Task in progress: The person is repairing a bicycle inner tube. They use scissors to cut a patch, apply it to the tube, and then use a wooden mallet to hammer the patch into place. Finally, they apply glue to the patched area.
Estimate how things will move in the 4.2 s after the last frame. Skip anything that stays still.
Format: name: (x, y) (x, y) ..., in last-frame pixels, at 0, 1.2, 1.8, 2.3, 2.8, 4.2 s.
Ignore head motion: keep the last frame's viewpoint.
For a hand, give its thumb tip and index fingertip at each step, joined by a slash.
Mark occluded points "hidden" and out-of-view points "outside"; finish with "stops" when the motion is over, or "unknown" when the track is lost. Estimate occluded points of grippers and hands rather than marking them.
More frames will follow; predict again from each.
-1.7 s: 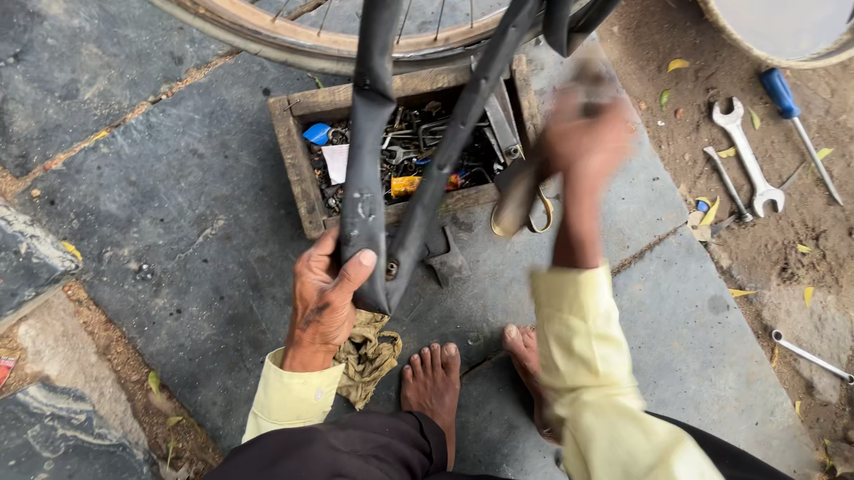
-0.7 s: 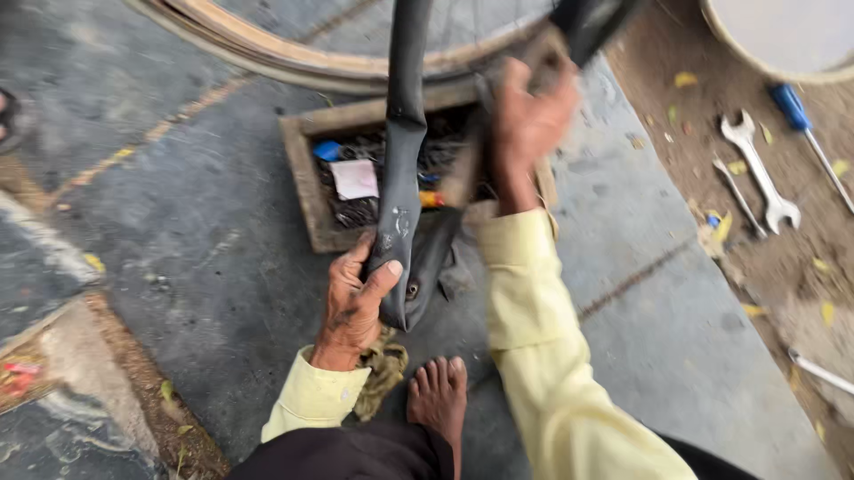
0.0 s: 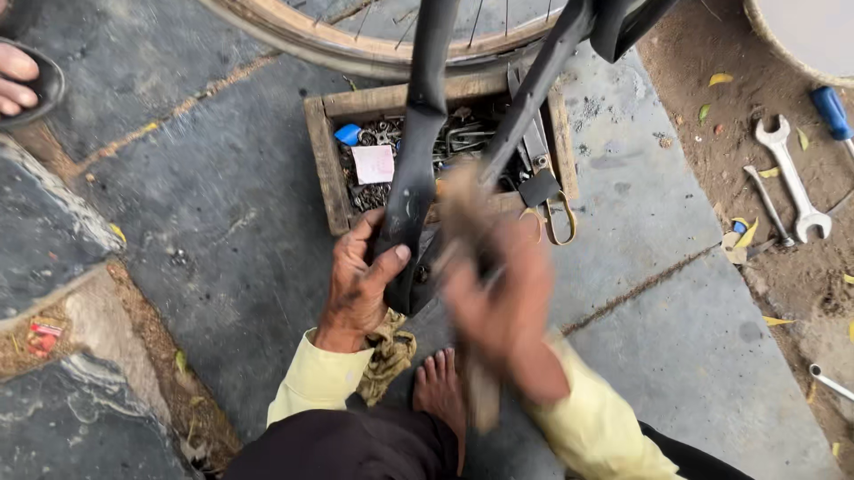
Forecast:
black bicycle inner tube: (419, 144) (418, 90) (423, 154) (422, 158) (423, 155) (436, 145)
wooden sanding block: (470, 293) (435, 192) (489, 127) (485, 136) (474, 126) (437, 288)
left hand: (403, 261)/(408, 224) (400, 276)/(410, 235) (406, 272)/(416, 235) (407, 277)/(416, 236) (408, 281)/(419, 236) (395, 272)/(411, 225)
right hand: (472, 252)/(479, 210) (436, 123)/(467, 88) (524, 52)/(563, 37) (518, 56)/(557, 39) (510, 40)/(547, 24) (419, 267)/(437, 214)

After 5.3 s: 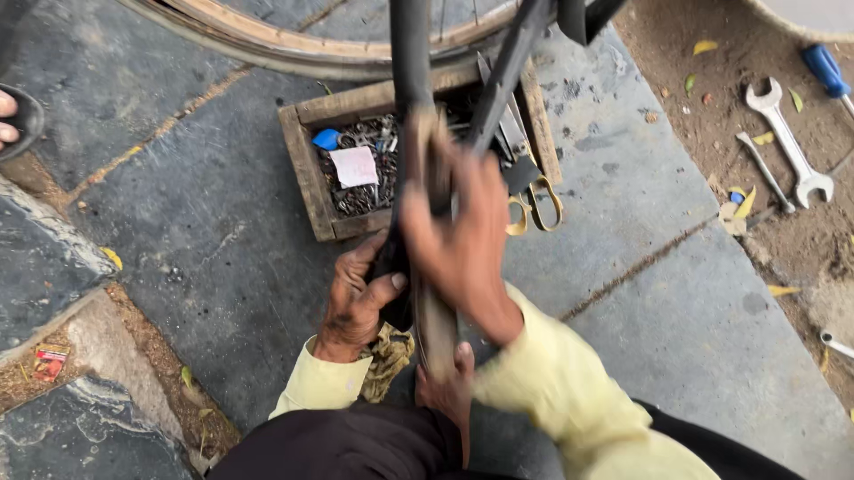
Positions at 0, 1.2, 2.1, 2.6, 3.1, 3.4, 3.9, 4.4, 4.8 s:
black bicycle inner tube: (412, 96) (403, 147) (414, 88) (414, 115) (409, 135) (407, 150) (397, 148) stops
wooden sanding block: (431, 247) (469, 110) (430, 245) (429, 270) (430, 287) (530, 145) (508, 119) (506, 108) (436, 142)
left hand: (398, 276)/(412, 236) (403, 271)/(406, 239) (405, 274)/(413, 247) (395, 266)/(400, 224) (389, 266)/(398, 220) (385, 259)/(394, 216) (378, 263)/(388, 217) (377, 267)/(388, 220) (389, 287)/(404, 232)
right hand: (418, 197)/(440, 149) (494, 35)/(532, 18) (418, 201)/(437, 150) (413, 228)/(434, 178) (415, 236)/(434, 185) (543, 65)/(564, 49) (515, 30)/(546, 14) (533, 14)/(572, 2) (452, 65)/(477, 33)

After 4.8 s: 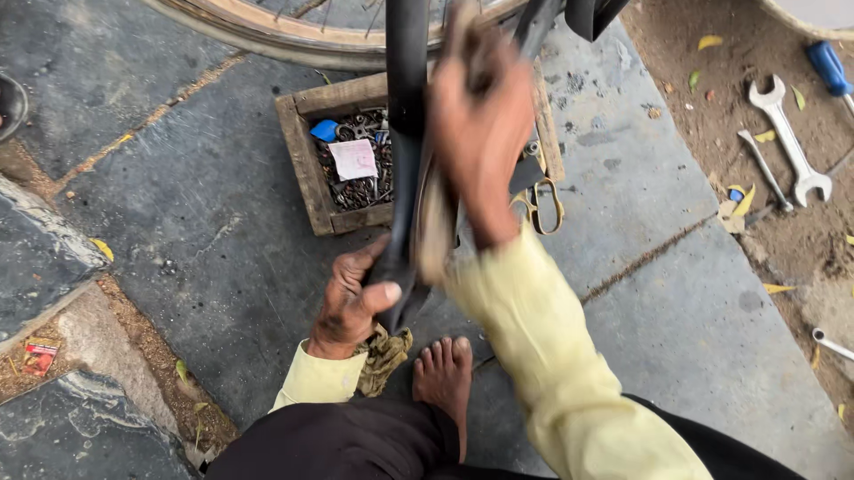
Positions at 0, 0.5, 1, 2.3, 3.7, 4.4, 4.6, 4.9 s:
black bicycle inner tube: (406, 144) (408, 148) (390, 92) (390, 121) (402, 126) (401, 49) (404, 134) (399, 55)
wooden sanding block: (444, 144) (445, 160) (421, 198) (545, 178) (436, 287) (434, 130) (548, 116) (429, 157)
left hand: (394, 287)/(409, 232) (402, 288)/(418, 245) (394, 266)/(398, 217) (382, 242)/(384, 199) (405, 249)/(401, 200) (414, 265)/(410, 201) (402, 261)/(389, 192) (407, 275)/(413, 215)
right hand: (462, 68)/(488, 37) (453, 94)/(480, 61) (415, 151)/(440, 108) (582, 145)/(543, 119) (428, 272)/(435, 219) (441, 57)/(473, 40) (559, 36)/(596, 11) (423, 105)/(451, 60)

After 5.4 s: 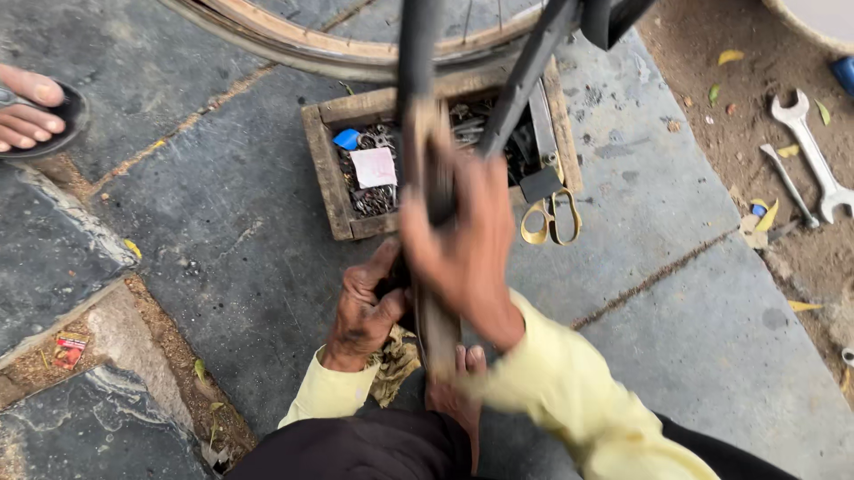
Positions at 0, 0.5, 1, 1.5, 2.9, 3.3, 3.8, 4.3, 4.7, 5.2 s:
black bicycle inner tube: (415, 83) (431, 121) (413, 155) (402, 147) (400, 154) (412, 83) (425, 144) (414, 152) (418, 155) (410, 158)
wooden sanding block: (434, 240) (439, 273) (434, 305) (439, 298) (475, 134) (422, 230) (437, 284) (434, 314) (544, 171) (552, 157)
left hand: (408, 294)/(418, 242) (408, 282)/(415, 231) (409, 273)/(412, 236) (396, 261)/(398, 225) (393, 269)/(401, 236) (393, 275)/(402, 241) (399, 279)/(412, 238) (388, 275)/(403, 232) (391, 278)/(402, 230) (413, 283)/(401, 215)
right hand: (422, 207)/(443, 161) (417, 240)/(436, 183) (422, 280)/(435, 227) (439, 271)/(447, 216) (502, 49)/(543, 27) (410, 202)/(431, 150) (423, 256)/(442, 201) (421, 280)/(429, 216) (560, 122)/(583, 91) (562, 92)/(600, 66)

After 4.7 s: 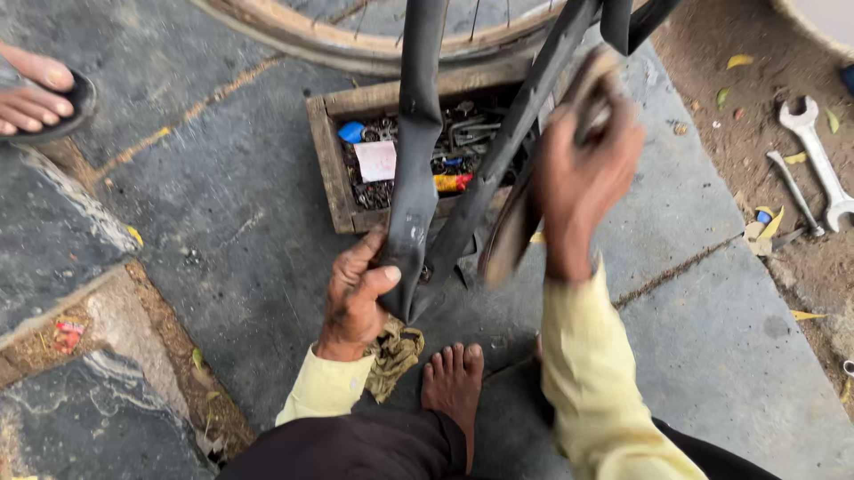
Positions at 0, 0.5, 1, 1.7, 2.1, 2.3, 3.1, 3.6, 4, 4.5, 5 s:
black bicycle inner tube: (416, 149) (409, 152) (424, 154) (411, 144) (425, 143) (395, 117) (383, 124) (422, 116) (426, 117) (426, 122) (417, 120)
wooden sanding block: (544, 167) (553, 155) (566, 116) (511, 251) (609, 123) (653, 205) (670, 224) stops
red and yellow glue tube: (450, 183) (450, 183) (450, 183) (450, 183) (450, 183) (450, 183) (450, 183) (459, 166) (594, 102) (541, 150) (534, 159)
left hand: (389, 274)/(399, 225) (411, 279)/(399, 209) (417, 284)/(405, 212) (410, 276)/(403, 200) (420, 275)/(421, 207) (393, 254)/(379, 177) (387, 257)/(379, 181) (426, 260)/(423, 207) (432, 261)/(430, 222) (430, 264)/(426, 224) (428, 261)/(422, 214)
right hand: (561, 117)/(585, 87) (563, 87)/(602, 61) (590, 19)/(638, 6) (506, 211)/(524, 158) (646, 73)/(702, 43) (691, 167)/(719, 153) (550, 127)/(540, 106) (468, 162)/(473, 147) (630, 89)/(619, 96) (589, 139)/(570, 140) (571, 137)/(547, 112)

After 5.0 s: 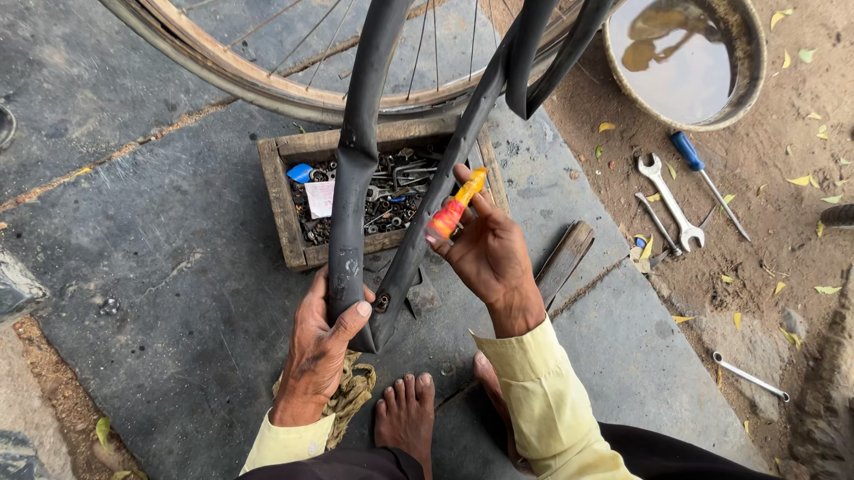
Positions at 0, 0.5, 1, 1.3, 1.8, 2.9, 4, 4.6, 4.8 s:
black bicycle inner tube: (352, 180) (355, 184) (354, 187) (351, 179) (333, 186) (340, 185) (330, 182) (334, 181) (338, 180)
red and yellow glue tube: (456, 205) (477, 230) (438, 216) (403, 213) (351, 225) (370, 211) (375, 203) (299, 233) (299, 233)
left hand: (370, 306)/(358, 266) (373, 308)/(362, 268) (378, 309)/(366, 267) (374, 303)/(355, 247) (360, 301)/(359, 251) (365, 297)/(366, 248) (344, 310)/(341, 252) (336, 305)/(335, 253) (343, 308)/(342, 254)
right hand: (481, 192)/(459, 175) (487, 202)/(439, 179) (457, 203)/(443, 177) (451, 194)/(440, 188) (408, 193)/(403, 192) (421, 176)/(415, 173) (377, 167)/(378, 160) (405, 266)/(345, 246) (395, 257)/(332, 256)

